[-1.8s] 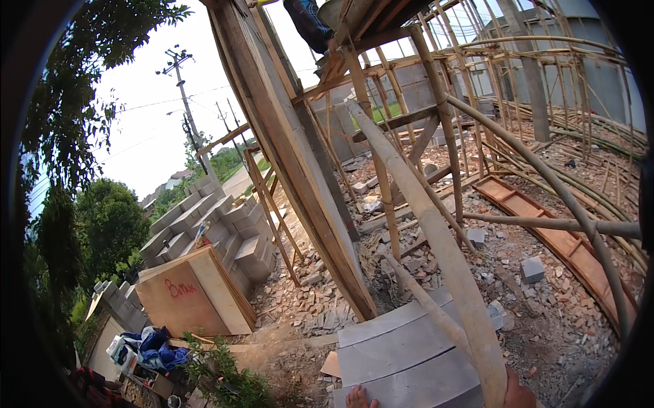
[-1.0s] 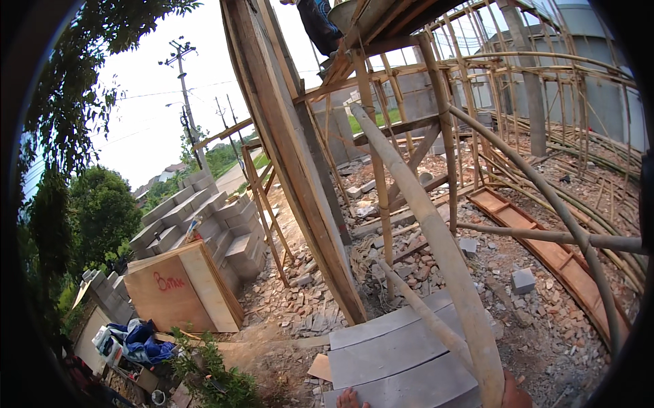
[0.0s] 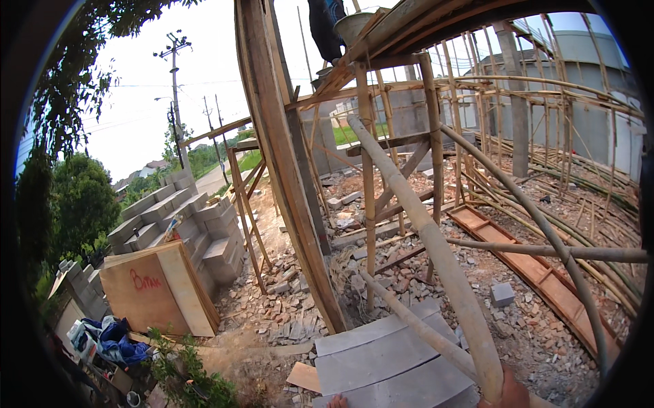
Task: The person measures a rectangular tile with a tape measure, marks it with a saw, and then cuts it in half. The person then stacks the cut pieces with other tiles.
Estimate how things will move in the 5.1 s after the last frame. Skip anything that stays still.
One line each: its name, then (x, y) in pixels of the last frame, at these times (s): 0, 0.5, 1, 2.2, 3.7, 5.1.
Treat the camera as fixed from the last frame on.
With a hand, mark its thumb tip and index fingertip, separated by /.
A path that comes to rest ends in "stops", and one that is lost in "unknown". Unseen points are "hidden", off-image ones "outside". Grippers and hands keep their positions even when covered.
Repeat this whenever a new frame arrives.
right hand: (482, 403)/(498, 380) (484, 399)/(502, 368) (482, 401)/(501, 370) (479, 401)/(499, 365) (480, 402)/(498, 367) (485, 395)/(499, 362)

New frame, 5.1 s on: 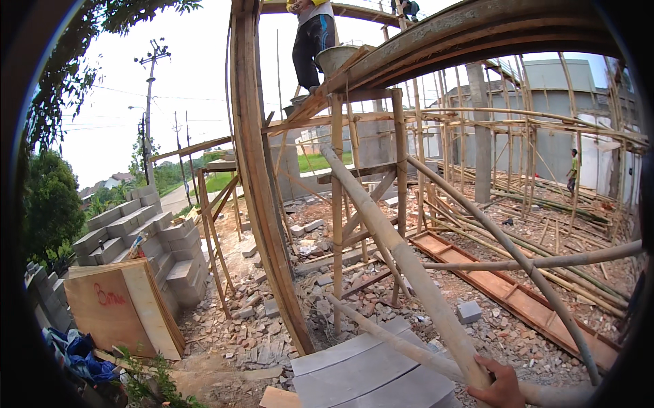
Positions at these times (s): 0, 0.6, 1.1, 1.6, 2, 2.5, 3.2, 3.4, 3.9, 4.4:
black tape measure with yellow blade: hidden hidden hidden hidden hidden hidden (319, 117) (308, 157) (307, 353) (322, 397)
right hand: (471, 392)/(479, 362) (471, 391)/(485, 359) (475, 387)/(485, 360) (356, 122)/(334, 144) (343, 90)/(328, 104) (335, 103)/(322, 115) (324, 107)/(321, 112) (307, 145)/(305, 149) (303, 344)/(297, 354) (309, 394)/(318, 395)

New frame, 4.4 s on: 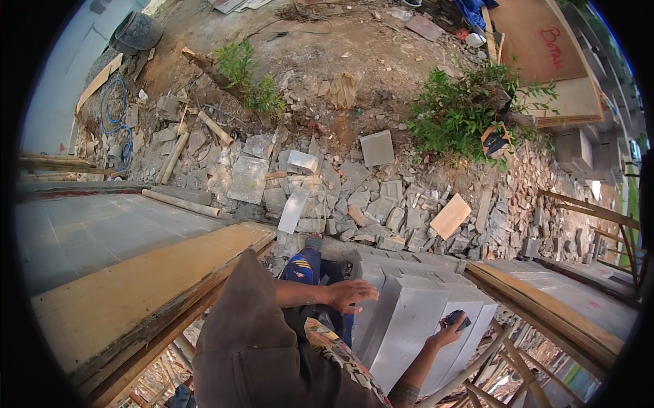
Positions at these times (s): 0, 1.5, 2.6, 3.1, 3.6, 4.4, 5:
black tape measure with yellow blade: (456, 321) (433, 283) (369, 92) (389, 83) (406, 89) (410, 77) (409, 80)
short light grey concrete block: (293, 210) (330, 120) (374, 67) stops
left hand: (360, 310)/(377, 298) (322, 130)/(304, 111) (364, 70)/(364, 65) (338, 66)/(336, 69) (340, 73)/(337, 75) (345, 59)/(343, 61) (344, 59)/(341, 60)
right hand: (467, 317)/(459, 314) (434, 273)/(436, 275) (365, 90)/(368, 89) (383, 84)/(393, 92) (405, 94)/(406, 98) (408, 80)/(410, 84) (408, 81)/(408, 84)

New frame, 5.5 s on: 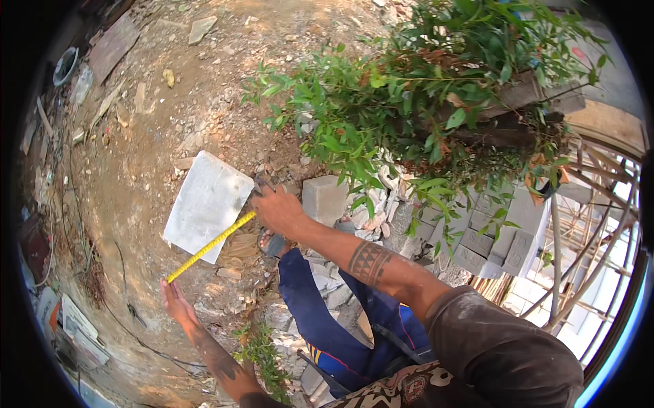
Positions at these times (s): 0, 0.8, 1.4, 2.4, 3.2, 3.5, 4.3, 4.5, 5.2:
black tape measure with yellow blade: (260, 207) (435, 279) (420, 329) (515, 274) (512, 290) (510, 285) (509, 280) (509, 276) (503, 282)
long grey concrete block: hidden (520, 256) (520, 261) (517, 255) (513, 257) (519, 255) (491, 250) (510, 252) (501, 254)
left hand: (164, 284)/(163, 279) (470, 259)/(459, 255) (507, 250)/(494, 245) (513, 239)/(501, 234) (504, 227)/(484, 223) (513, 219)/(496, 207) (529, 210)/(536, 192) (519, 258)/(529, 247) (512, 267)/(521, 259)
right hand: (264, 209)/(262, 206) (436, 289)/(429, 277) (425, 321)/(420, 320) (516, 269)/(515, 270) (514, 283)/(511, 281) (514, 280)/(510, 276) (511, 277)/(508, 275) stops

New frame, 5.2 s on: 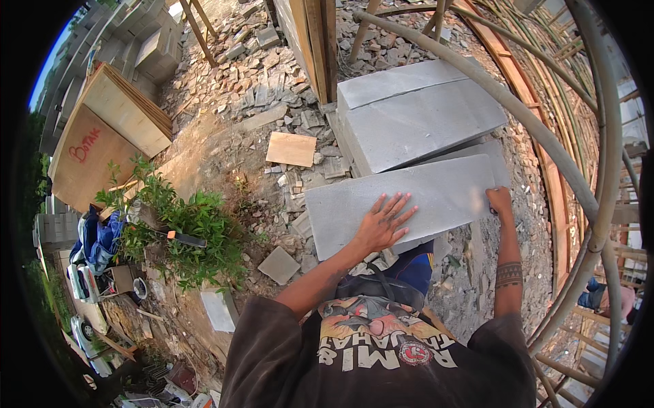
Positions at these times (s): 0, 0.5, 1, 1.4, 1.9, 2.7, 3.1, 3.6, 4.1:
black tape measure with yellow blade: (493, 206) (494, 200) (495, 195) (363, 260) (339, 256) (396, 219) (403, 214) (402, 216) (392, 230)
long grey concrete block: (404, 206) (402, 201) (382, 203) stops
left hand: (399, 226)/(407, 203) (373, 221)/(371, 196) (264, 260)/(251, 259) (316, 250)/(311, 242) (344, 252)/(344, 243) (328, 226)/(324, 225) (341, 222)/(336, 222) (352, 233)/(344, 219) (345, 233)/(333, 219)
right hand: (488, 191)/(489, 190) (492, 185)/(495, 189) (491, 174)/(491, 177) (375, 263)/(375, 247) (346, 259)/(348, 244) (419, 211)/(412, 200) (434, 199)/(428, 188) (436, 205)/(425, 176) (343, 238)/(332, 210)

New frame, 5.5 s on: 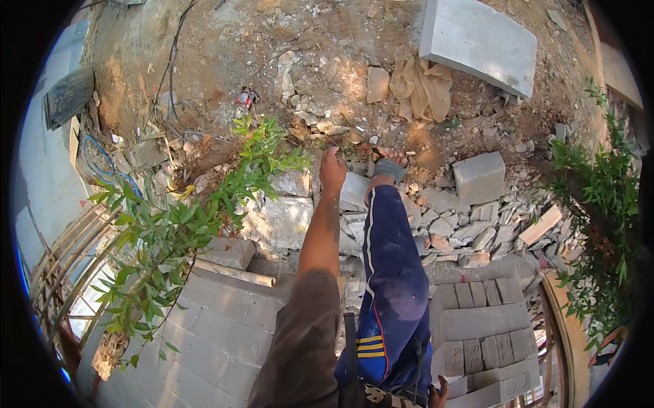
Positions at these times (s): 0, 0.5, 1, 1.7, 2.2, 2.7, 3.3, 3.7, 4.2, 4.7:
thin metal nail: hidden hidden (378, 160) (496, 325) hidden hidden (429, 402) (447, 406) hidden hidden
left hand: (340, 159)/(333, 150) (336, 160)/(335, 158) (378, 165)/(364, 164) (462, 316)/(477, 283) (444, 256)/(469, 213) (454, 297)/(455, 289) outside (512, 388)/(519, 380) (513, 376)/(520, 364) (514, 378)/(518, 366)
right hand: (433, 384)/(442, 373) (432, 370)/(436, 362) (435, 339)/(444, 326) (488, 333)/(485, 345) outside (373, 393)/(377, 389) (429, 405)/(427, 400) outside/(431, 406) outside (470, 400)/(472, 400)

